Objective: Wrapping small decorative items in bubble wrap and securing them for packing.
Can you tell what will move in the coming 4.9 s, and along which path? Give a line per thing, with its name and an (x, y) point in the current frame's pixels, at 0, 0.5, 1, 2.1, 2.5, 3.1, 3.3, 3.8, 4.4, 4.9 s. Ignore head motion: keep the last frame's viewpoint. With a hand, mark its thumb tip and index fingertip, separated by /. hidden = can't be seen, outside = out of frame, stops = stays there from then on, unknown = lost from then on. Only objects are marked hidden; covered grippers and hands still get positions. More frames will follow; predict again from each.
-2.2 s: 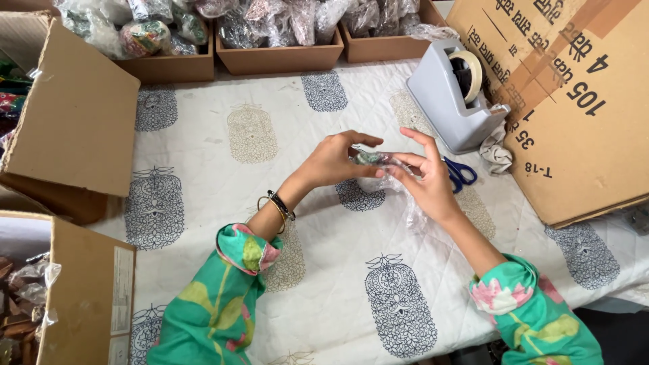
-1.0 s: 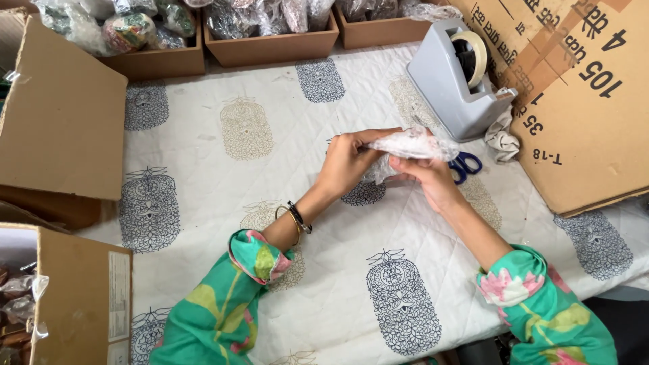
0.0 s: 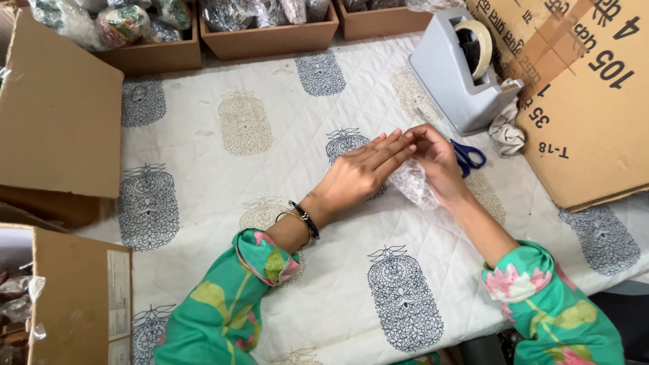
small green figurine in bubble wrap: (408, 176) (412, 177) (393, 151) (384, 161) (389, 157) (396, 148) (382, 139) (377, 138) (379, 145) (361, 124)
left hand: (384, 169)/(410, 144) (388, 170)/(413, 143) (378, 157)/(390, 137) (371, 155)/(388, 139) (385, 162)/(390, 140) (389, 168)/(394, 132) (390, 161)/(373, 106) (384, 150)/(384, 131) (388, 164)/(384, 129) (375, 137)/(370, 127)
right hand: (406, 158)/(405, 138) (410, 151)/(404, 139) (389, 163)/(389, 128) (391, 156)/(392, 138) (397, 143)/(396, 141) (398, 149)/(395, 133) (400, 144)/(397, 129) (394, 147)/(391, 126) (392, 145)/(388, 128) (409, 132)/(420, 113)

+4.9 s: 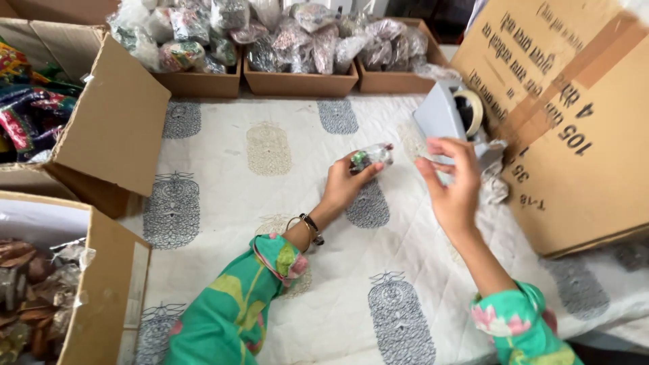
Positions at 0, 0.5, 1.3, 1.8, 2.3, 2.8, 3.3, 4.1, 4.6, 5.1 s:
strip of clear tape: hidden hidden hidden hidden hidden hidden hidden (485, 129) (499, 140) (500, 141)
left hand: (384, 170)/(379, 162) (377, 168)/(366, 148) (377, 173)/(367, 152) (378, 175)/(369, 154) (382, 171)/(373, 149) stops
right hand: (416, 166)/(426, 151) (445, 326)/(462, 319) (479, 300)/(477, 302) outside/(332, 362) unknown

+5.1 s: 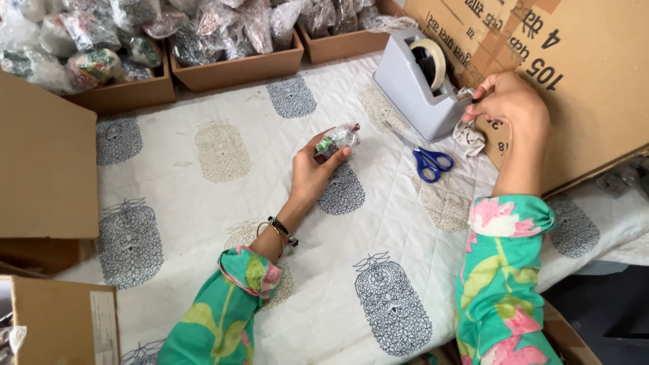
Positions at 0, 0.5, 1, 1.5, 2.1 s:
small green figurine in bubble wrap: (338, 140) (321, 130) (309, 128) stops
strip of clear tape: (465, 97) (404, 108) (323, 122) (321, 123) hidden
left hand: (350, 150)/(339, 132) (330, 139)/(326, 134) (319, 135)/(319, 131) (317, 133)/(320, 133) (303, 126)/(315, 130)
right hand: (475, 111)/(478, 103) (370, 113)/(370, 105) (328, 127)/(334, 116) (324, 127)/(335, 117) (348, 123)/(353, 113)

